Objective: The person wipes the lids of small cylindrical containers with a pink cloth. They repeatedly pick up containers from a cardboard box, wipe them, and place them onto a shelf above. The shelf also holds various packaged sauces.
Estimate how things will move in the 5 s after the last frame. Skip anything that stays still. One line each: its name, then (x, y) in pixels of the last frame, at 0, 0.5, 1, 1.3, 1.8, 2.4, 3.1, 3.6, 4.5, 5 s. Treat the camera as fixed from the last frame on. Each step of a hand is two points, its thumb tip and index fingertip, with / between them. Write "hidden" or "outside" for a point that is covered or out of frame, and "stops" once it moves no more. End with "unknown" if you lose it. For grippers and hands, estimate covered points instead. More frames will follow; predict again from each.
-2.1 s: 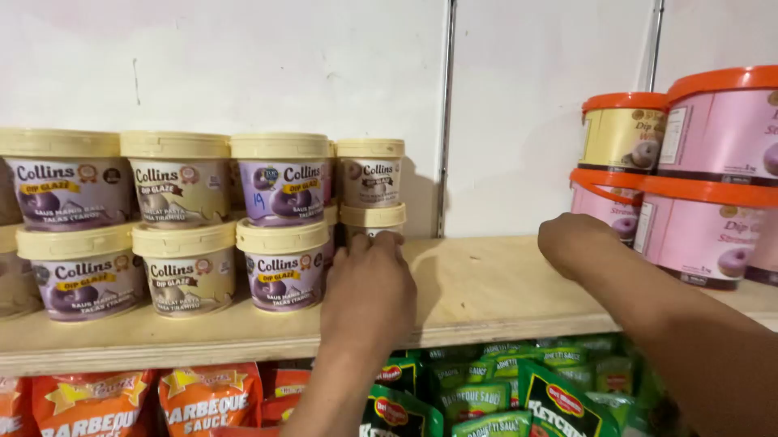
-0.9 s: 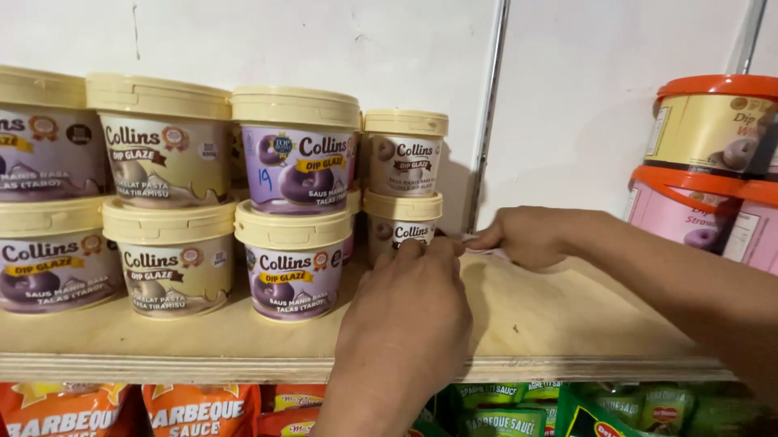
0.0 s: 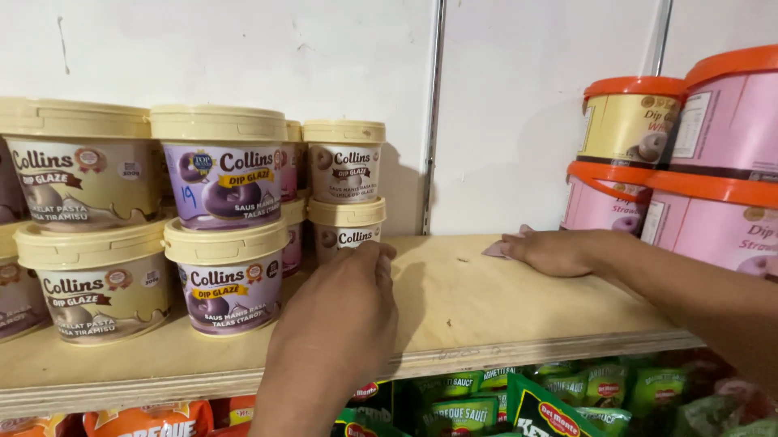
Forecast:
pink cloth: (501, 248) (576, 275) (524, 196) (508, 234) (750, 292) (459, 326) (432, 291) (541, 246) (460, 231) (462, 239)
left hand: (381, 265)/(384, 262) (374, 262)/(376, 262) (382, 261)/(379, 268) (383, 256)/(380, 260) (388, 262)/(384, 265) (373, 246)/(371, 248) (411, 240)/(382, 246) (413, 249)/(379, 249) (411, 261)/(386, 262) (415, 260)/(389, 265)
right hand: (506, 246)/(500, 246) (628, 290)/(597, 285) (538, 203)/(541, 183) (511, 251)/(506, 251) (712, 269)/(646, 270) (477, 302)/(464, 306) (435, 312)/(442, 316) (547, 245)/(533, 239) (491, 249)/(497, 247) (455, 240)/(475, 259)

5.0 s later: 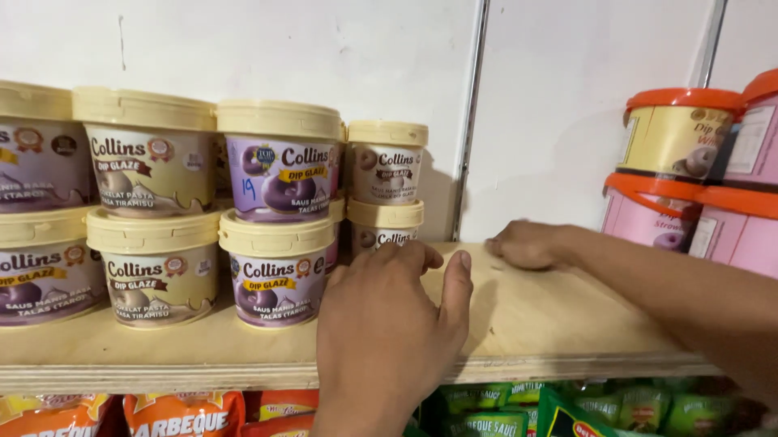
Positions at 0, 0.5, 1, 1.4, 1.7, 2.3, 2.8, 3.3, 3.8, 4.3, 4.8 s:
pink cloth: (492, 243) (481, 250) (447, 228) (438, 259) (519, 298) (441, 210) (433, 240) (544, 247) (443, 260) (550, 229) (451, 281)
left hand: (460, 259)/(430, 263) (454, 259)/(396, 226) (444, 287)/(396, 247) (414, 298)/(406, 259) (413, 299)/(404, 256) (431, 290)/(408, 296) (427, 281)/(413, 290) (412, 282)/(407, 290) (439, 295)/(412, 291) (417, 297)/(412, 258) (439, 302)/(405, 282)
right hand: (486, 243)/(505, 264) (441, 220)/(434, 230) (437, 249)/(443, 203) (442, 273)/(426, 271) (577, 279)/(531, 283) (441, 203)/(437, 197) (441, 247)/(434, 248) (531, 206)/(535, 220) (445, 271)/(435, 265) (570, 236)/(557, 211) (460, 279)/(428, 273)

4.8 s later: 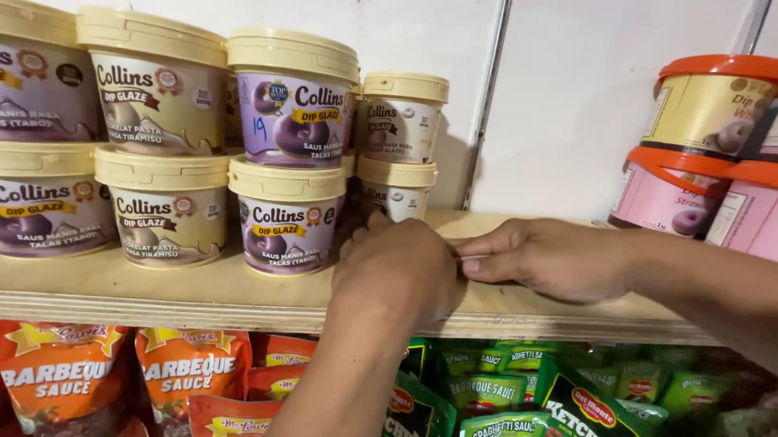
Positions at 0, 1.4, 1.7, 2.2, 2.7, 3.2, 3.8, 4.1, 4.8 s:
pink cloth: (459, 256) (510, 252) (465, 256) outside outside outside outside outside outside
stack of two small Collins tubs: (400, 155) (395, 161) (405, 157) (398, 182) hidden hidden hidden hidden hidden
left hand: (447, 275)/(412, 253) (434, 259)/(420, 222) (425, 258)/(406, 243) outside outside outside outside outside outside
right hand: (469, 254)/(436, 247) (496, 235)/(462, 242) (474, 272)/(450, 261) outside outside outside outside outside outside

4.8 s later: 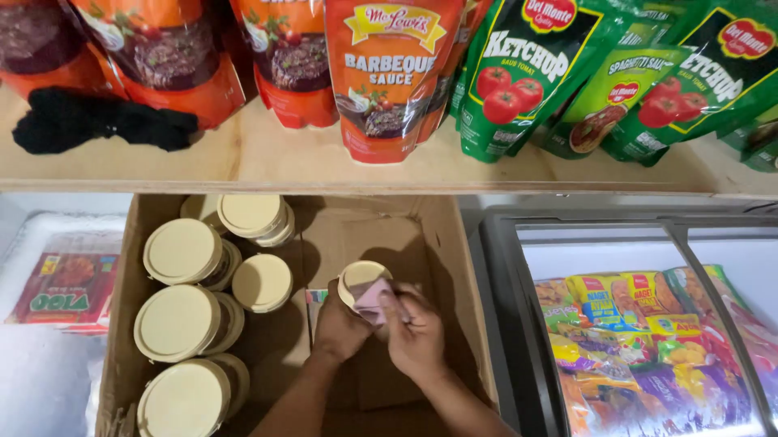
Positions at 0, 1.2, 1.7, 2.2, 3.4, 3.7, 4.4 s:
pink cloth: (378, 301) (392, 273) (382, 281) (364, 284) (391, 292) (447, 274) (445, 278)
small white tub with cream lid: (362, 289) (387, 319) (379, 306) (369, 306) (391, 289) (407, 294) (416, 282)
left hand: (384, 314)/(352, 279) (401, 343)/(384, 289) (401, 325)/(380, 277) (399, 320)/(382, 276) (400, 302)/(383, 267) (423, 317)/(384, 271) (431, 305)/(392, 264)
right hand: (375, 305)/(370, 297) (386, 256)/(405, 259) (377, 289)/(389, 280) (379, 297)/(365, 267) (397, 293)/(393, 270) (462, 263)/(453, 241) (440, 293)/(453, 292)

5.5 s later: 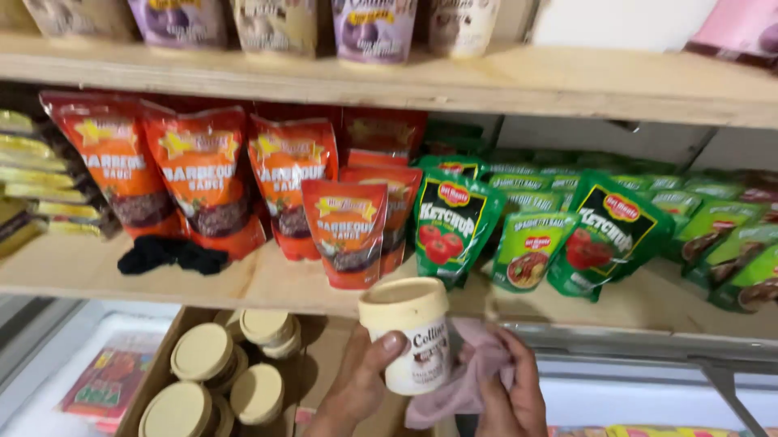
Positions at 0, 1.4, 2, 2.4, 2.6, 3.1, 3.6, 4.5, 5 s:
pink cloth: (464, 376) (533, 68) (353, 328) outside outside (363, 423) (341, 406) (352, 391) (332, 381)
small white tub with cream lid: (407, 335) (466, 39) (473, 8) hidden hidden hidden hidden hidden hidden
small white tub with cream lid: (269, 328) (269, 328) (269, 328) (277, 323) (278, 316) (364, 391) hidden hidden (335, 393)
left hand: (396, 338)/(412, 300) (459, 90)/(438, 30) (349, 356)/(353, 334) (313, 357)/(273, 316) (303, 331)/(250, 294) (369, 427)/(353, 364) (286, 360)/(339, 376) (313, 404)/(306, 374) (351, 420)/(338, 379)
right hand: (485, 379)/(485, 341) (482, 64)/outside (356, 338)/(358, 312) (343, 421)/(356, 429) outside (356, 411)/(366, 410) (384, 383)/(375, 377) (348, 420)/(347, 384) (338, 397)/(345, 374)

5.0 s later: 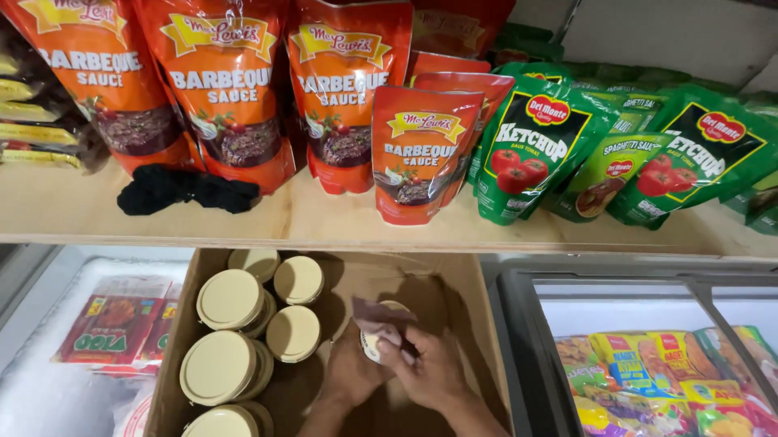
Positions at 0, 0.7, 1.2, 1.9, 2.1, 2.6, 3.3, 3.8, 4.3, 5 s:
pink cloth: (383, 323) (385, 336) (378, 343) (389, 370) (393, 369) (388, 336) (444, 329) (458, 340) (468, 320) outside
small white tub with cream lid: (382, 334) hidden hidden hidden hidden hidden (394, 337) (418, 348) (470, 287) hidden
left hand: (404, 359)/(379, 320) (423, 366)/(409, 331) (430, 372)/(420, 333) (433, 407)/(428, 362) (431, 413)/(428, 350) (432, 381)/(428, 348) (422, 351)/(408, 325) (416, 365)/(400, 326) (473, 307)/(427, 251) outside
right hand: (393, 339)/(393, 316) (397, 304)/(391, 297) (393, 322)/(440, 249) (393, 381)/(390, 350) (408, 386)/(404, 321) (397, 349)/(401, 326) (452, 351)/(431, 343) (455, 332)/(439, 312) (476, 321)/(477, 288) unknown

